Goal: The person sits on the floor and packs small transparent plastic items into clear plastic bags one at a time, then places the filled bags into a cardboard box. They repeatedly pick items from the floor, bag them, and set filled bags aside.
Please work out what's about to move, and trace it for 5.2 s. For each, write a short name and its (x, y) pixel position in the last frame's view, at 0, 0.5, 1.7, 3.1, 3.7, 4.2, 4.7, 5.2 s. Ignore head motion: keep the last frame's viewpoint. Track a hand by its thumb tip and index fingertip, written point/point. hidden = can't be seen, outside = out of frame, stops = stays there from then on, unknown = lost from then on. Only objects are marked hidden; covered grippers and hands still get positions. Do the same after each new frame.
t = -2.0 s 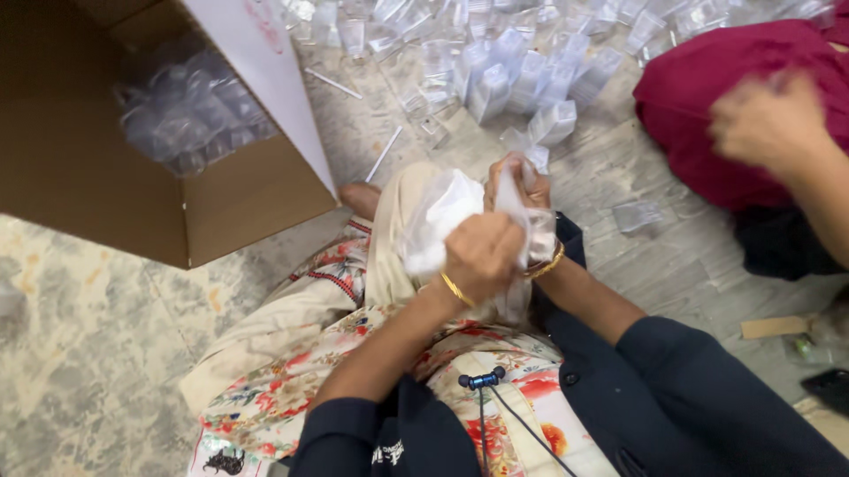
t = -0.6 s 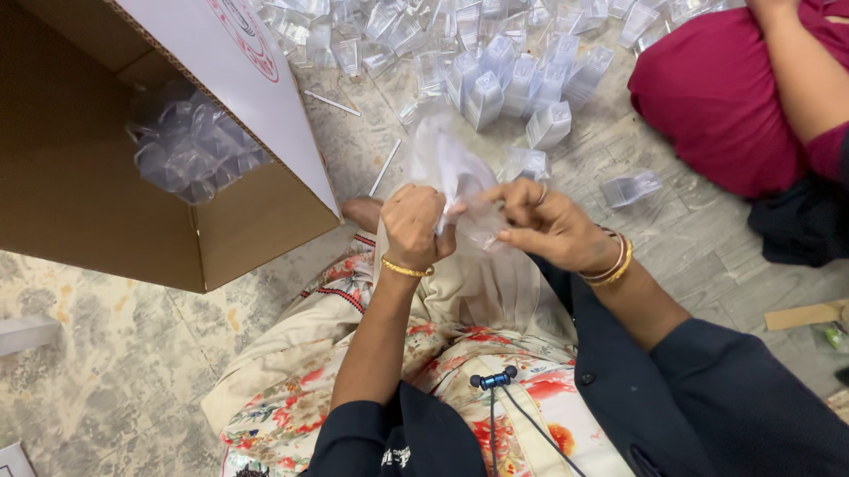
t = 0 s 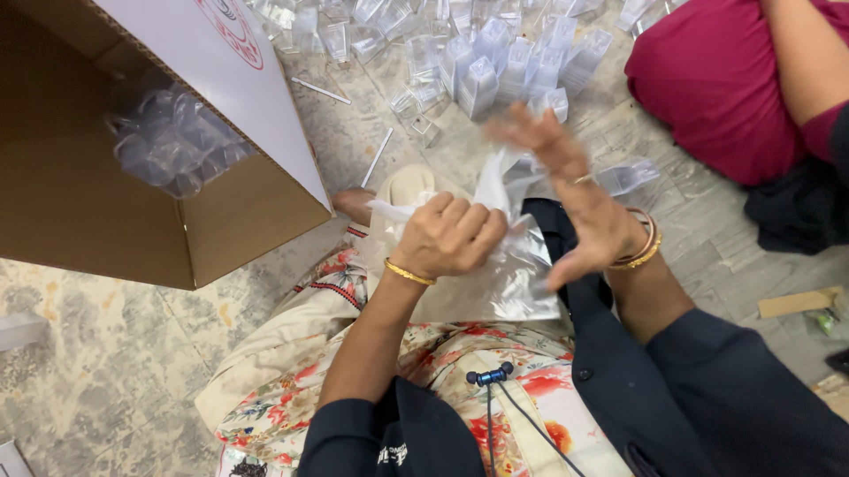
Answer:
bunch of clear plastic bags: (484, 252) (502, 208) (571, 223) (613, 222) (603, 218) (592, 211) (592, 202) (578, 237)
stack of clear plastic cups: (523, 150) (523, 150) (523, 150) (523, 150) (527, 156) (549, 131) stops
short stack of clear plastic cups: (626, 176) (626, 176) hidden (593, 162) hidden hidden hidden hidden
left hand: (492, 222)/(490, 216) (466, 201)/(457, 199) (513, 168)/(509, 161) (567, 194)/(574, 154) (515, 175)/(524, 130) (587, 170)/(579, 153) (588, 163)/(577, 164) (518, 185)/(518, 165)
right hand: (537, 280)/(527, 143) (554, 179)/(520, 150) (590, 179)/(600, 171) (648, 170)/(655, 169) (639, 174)/(652, 166) (603, 170)/(619, 151) (602, 168)/(608, 164) (588, 204)/(592, 201)

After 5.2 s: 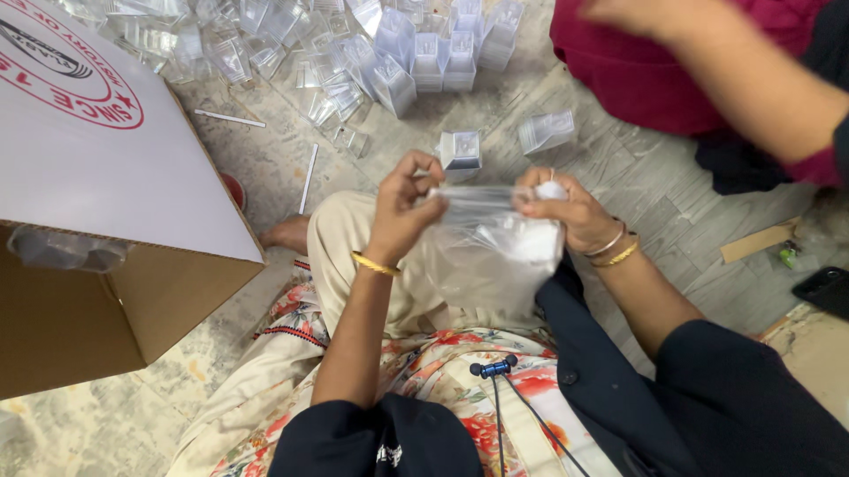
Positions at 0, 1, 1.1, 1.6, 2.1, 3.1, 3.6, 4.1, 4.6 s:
bunch of clear plastic bags: (520, 241) (524, 209) (527, 218) (533, 215) (544, 210) (531, 208) (536, 207) (509, 246) (477, 218)
stack of clear plastic cups: (459, 151) (412, 125) (383, 116) stops
stack of clear plastic cups: (459, 62) (459, 62) (459, 62) (459, 62) (459, 80) (476, 148) (476, 148) (476, 148) (463, 166)
clear plastic bag: (471, 232) (412, 128) (384, 121) (381, 130) stops
clear plastic bag: hidden hidden hidden hidden hidden hidden hidden (481, 215) (464, 170)
left hand: (448, 198)/(443, 177) (427, 139)/(391, 114) (397, 130)/(357, 107) (475, 105)/(474, 62) (467, 86)/(466, 86) (536, 178)/(527, 167) (533, 186)/(522, 158) (463, 170)/(455, 160) (444, 144)/(432, 135)
right hand: (525, 204)/(529, 199) (558, 157)/(549, 145) (556, 158)/(551, 143) (578, 173)/(576, 167) (564, 187)/(585, 174) (548, 166)/(549, 159) (573, 150)/(561, 158) (527, 179)/(525, 183) (480, 166)/(486, 159)

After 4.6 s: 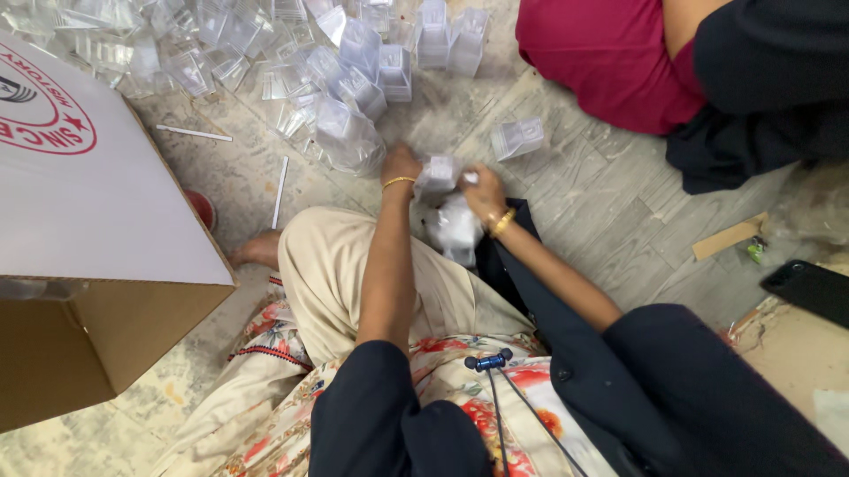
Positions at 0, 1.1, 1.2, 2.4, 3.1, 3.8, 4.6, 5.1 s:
bunch of clear plastic bags: (455, 225) (500, 207) (500, 206) (506, 231) (506, 261) (456, 209) (492, 202) (443, 219)
stack of clear plastic cups: (438, 174) (467, 151) (466, 147) (454, 158) (454, 158) (457, 154) (404, 222) (53, 327)
clear plastic bag: (438, 179) (462, 159) (458, 157) (443, 174) (443, 174) (450, 164) (386, 244) (41, 367)
left hand: (419, 151)/(407, 142) (462, 171)/(449, 127) (440, 170)/(433, 123) (497, 205)/(487, 195) (457, 175)/(449, 171) (461, 178)/(465, 117) (422, 249)/(394, 203) (157, 328)/(142, 299)
right hand: (455, 173)/(461, 166) (467, 172)/(479, 131) (466, 174)/(486, 123) (509, 189)/(520, 178) (525, 190)/(535, 195) (482, 152)/(481, 143) (491, 138)/(493, 139) (424, 219)/(433, 216)

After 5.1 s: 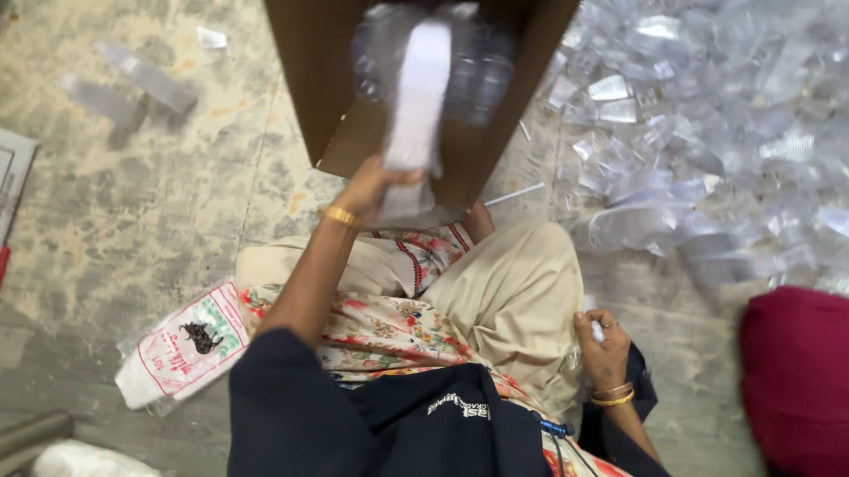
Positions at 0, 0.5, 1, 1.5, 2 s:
bunch of clear plastic bags: (590, 331) (598, 331) (604, 345) (609, 364) (615, 371)
stack of clear plastic cups: (418, 113) (473, 53) hidden hidden hidden
clear plastic bag: (621, 228) (621, 228) (621, 228) (626, 213) (638, 224)
clear plastic bag: (415, 126) (472, 59) hidden hidden hidden
left hand: (421, 175)/(422, 150) (495, 34)/(502, 24) (661, 247)/(622, 184) (623, 235)/(605, 203) (645, 254)/(624, 215)
right hand: (580, 316)/(584, 322) (593, 326)/(604, 320) (649, 334)/(636, 326) (662, 353)/(646, 356) (676, 362)/(657, 363)

